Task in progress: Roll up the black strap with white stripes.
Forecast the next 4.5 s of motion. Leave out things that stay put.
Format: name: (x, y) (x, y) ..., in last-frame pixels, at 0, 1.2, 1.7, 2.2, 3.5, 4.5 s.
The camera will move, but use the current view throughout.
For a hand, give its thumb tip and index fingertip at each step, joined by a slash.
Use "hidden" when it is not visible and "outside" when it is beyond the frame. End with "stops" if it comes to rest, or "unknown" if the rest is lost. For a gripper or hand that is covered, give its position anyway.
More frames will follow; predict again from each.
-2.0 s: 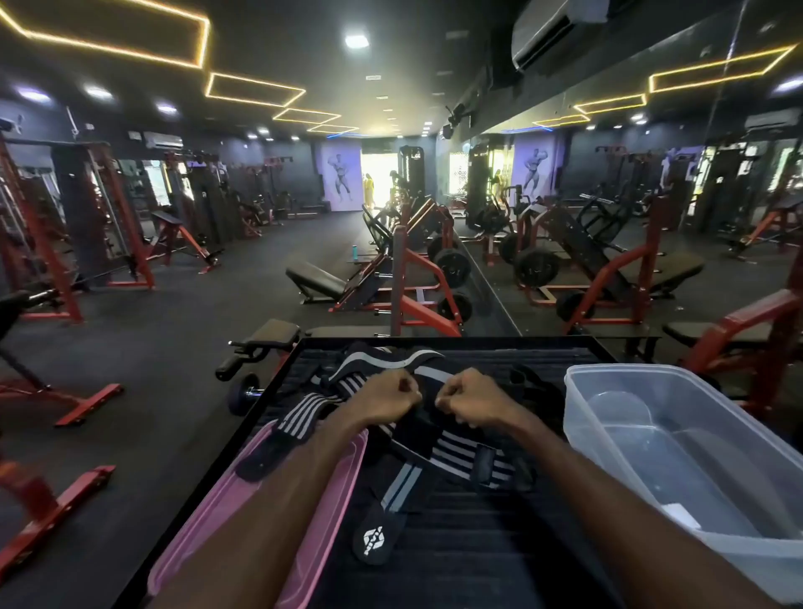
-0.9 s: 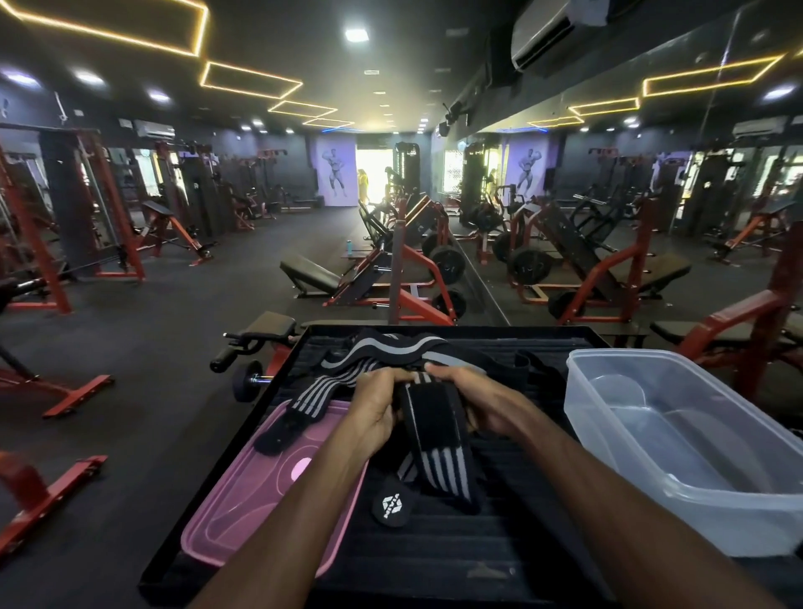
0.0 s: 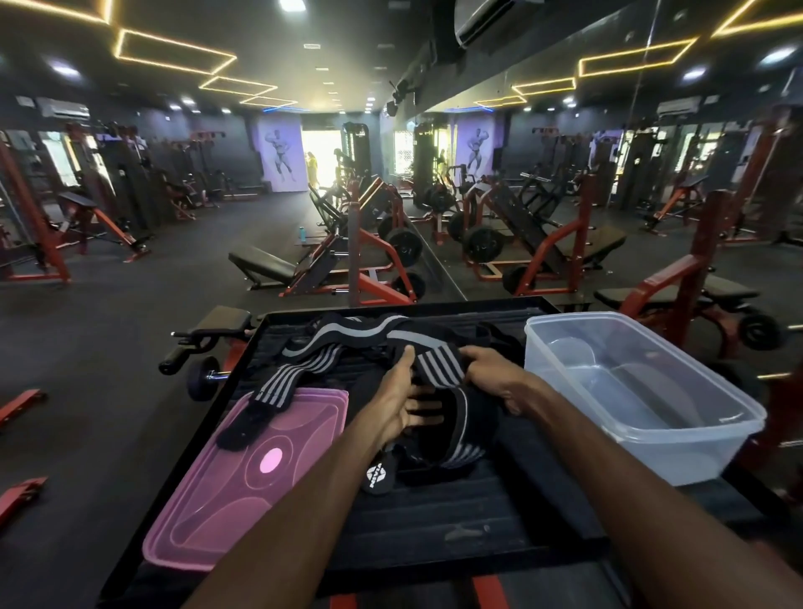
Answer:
black strap with white stripes: (452, 402) (454, 435) (475, 473) stops
black strap with white stripes: (286, 379) (286, 379) (301, 367) (333, 373) (354, 383) (396, 420)
left hand: (412, 347)/(434, 376) (345, 355)/(340, 355) (308, 386)/(273, 366) (328, 331)/(314, 341) (336, 339)/(348, 328) (413, 342)/(400, 322)
right hand: (463, 381)/(443, 364) (367, 380)/(373, 382) (329, 368)/(327, 379) (341, 359)/(335, 350) (359, 376)/(347, 384) (420, 331)/(422, 331)

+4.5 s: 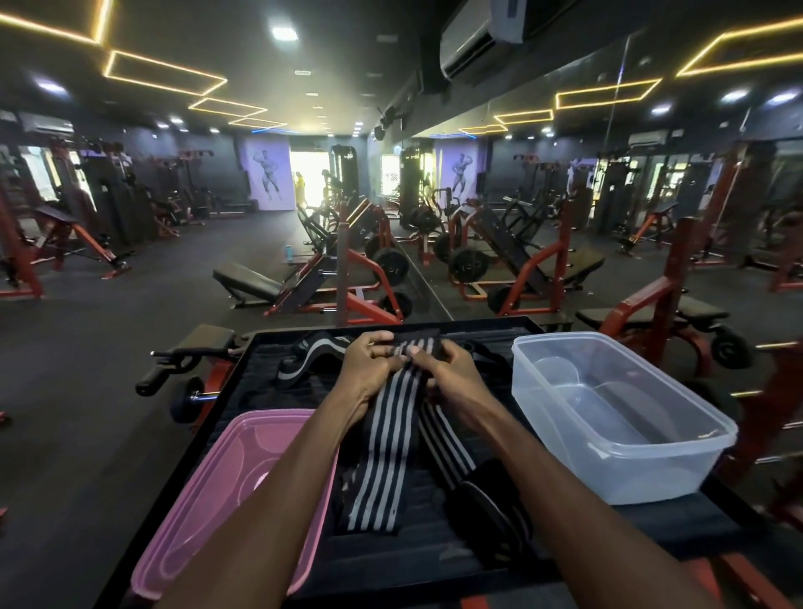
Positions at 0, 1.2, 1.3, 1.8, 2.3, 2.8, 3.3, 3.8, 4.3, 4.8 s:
black strap with white stripes: (389, 439) (404, 455) (407, 456) (409, 457) (411, 457) (414, 455) (417, 458) (426, 451) stops
left hand: (405, 362)/(393, 342) (407, 382)/(416, 387) (409, 374)/(416, 381) (411, 377)/(406, 375) (409, 380)/(406, 370) (407, 378)/(403, 373) (410, 388)/(409, 372) (407, 383)/(407, 370) (411, 381)/(409, 373) (411, 381)/(413, 373)
right hand: (413, 351)/(414, 351) (416, 367)/(409, 367) (413, 368)/(406, 373) (418, 376)/(413, 377) (416, 377)/(413, 367) (415, 376)/(414, 370) (420, 379)/(416, 376) (423, 380)/(420, 368) stops

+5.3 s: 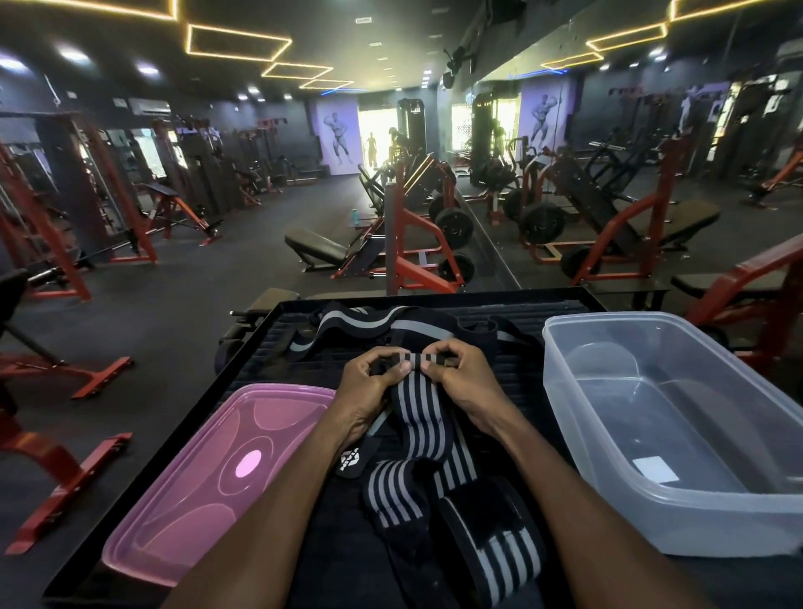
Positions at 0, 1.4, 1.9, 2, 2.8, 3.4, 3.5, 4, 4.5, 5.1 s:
black strap with white stripes: (417, 442) (412, 448) (414, 440) (415, 433) (419, 424) (413, 410) (416, 404) (420, 392) (415, 376) (416, 368)

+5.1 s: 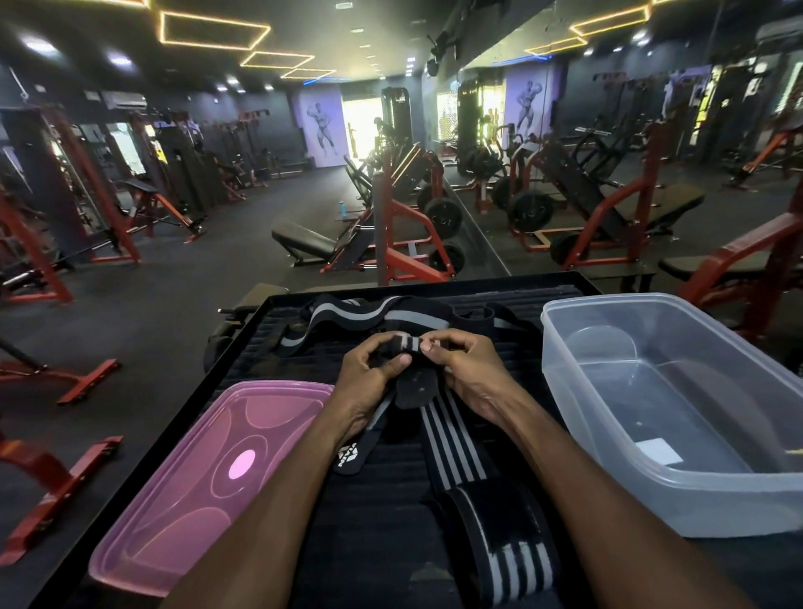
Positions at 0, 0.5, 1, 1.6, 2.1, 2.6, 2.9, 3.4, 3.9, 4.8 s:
black strap with white stripes: (474, 492) (474, 492) (474, 492) (474, 492) (474, 492) (474, 492) (474, 492) (477, 472) (474, 456) (498, 474)
black strap with white stripes: (413, 359) (413, 351) (415, 349) (420, 352) (420, 349) (428, 355) (483, 339) hidden hidden hidden
left hand: (409, 359)/(409, 338) (404, 360)/(402, 337) (410, 353)/(404, 341) (413, 358)/(410, 343) (410, 350)/(411, 335) (418, 354)/(415, 325) (402, 355)/(395, 344) (422, 380)/(420, 373) (399, 355)/(409, 346) (423, 349)/(428, 368)
right hand: (422, 348)/(419, 341) (418, 349)/(412, 344) (421, 367)/(417, 342) (420, 366)/(424, 347) (415, 363)/(413, 350) (423, 370)/(428, 354) (476, 367)/(489, 344) (475, 391)/(488, 369) (421, 349)/(415, 345) (436, 330)/(440, 339)

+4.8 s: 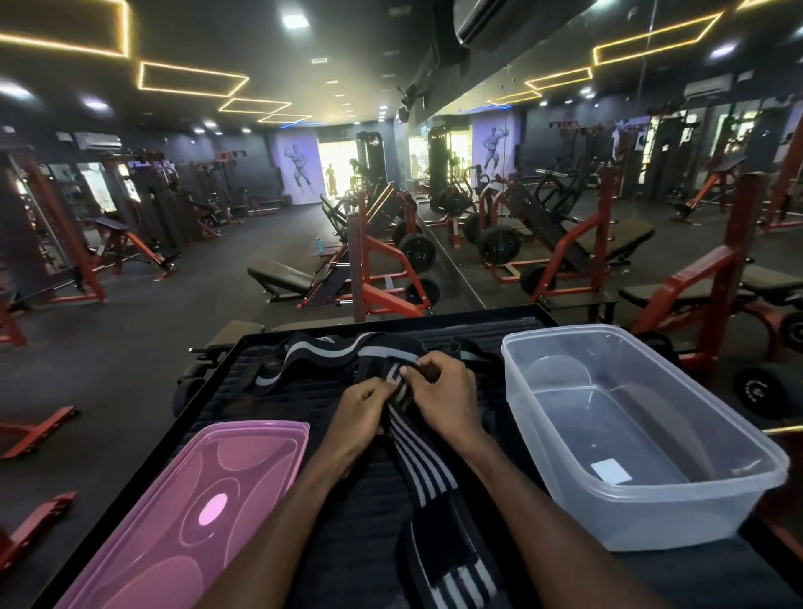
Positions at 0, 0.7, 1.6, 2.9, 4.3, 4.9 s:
black strap with white stripes: (434, 490) (389, 475) (378, 461) (372, 462) (373, 468) (384, 459)
left hand: (392, 384)/(397, 402) (396, 399)/(411, 420) (382, 376)/(387, 369) (376, 373)/(379, 367) (387, 371)/(392, 368) (387, 374)/(392, 370)
right hand: (404, 365)/(408, 374) (407, 362)/(404, 355) (396, 372)/(393, 368) (393, 372)/(390, 369) (398, 375)/(394, 366) (397, 372)/(397, 368)

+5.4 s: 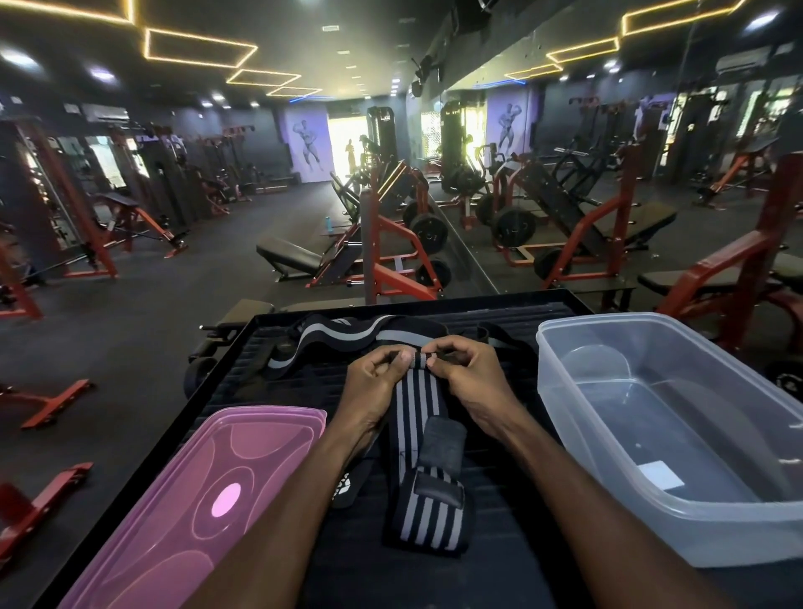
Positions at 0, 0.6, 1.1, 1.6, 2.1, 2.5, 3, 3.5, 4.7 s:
black strap with white stripes: (424, 450) (426, 439) (426, 431) (424, 423) (423, 423) (429, 470) (428, 464) (425, 462) (415, 453)
left hand: (412, 355)/(417, 355) (411, 360)/(417, 355) (406, 357)/(411, 351) (398, 358)/(402, 352) (398, 363)/(401, 355) (407, 365)/(407, 355) (408, 369)/(411, 350) (413, 368)/(416, 353) (404, 354)/(422, 361)
right hand: (428, 357)/(422, 354) (428, 355)/(421, 357) (425, 362)/(431, 351) (431, 385)/(436, 376) (423, 381)/(424, 380) (424, 361)/(430, 379) (425, 357)/(420, 359) (433, 357)/(423, 358) (434, 353)/(445, 356)

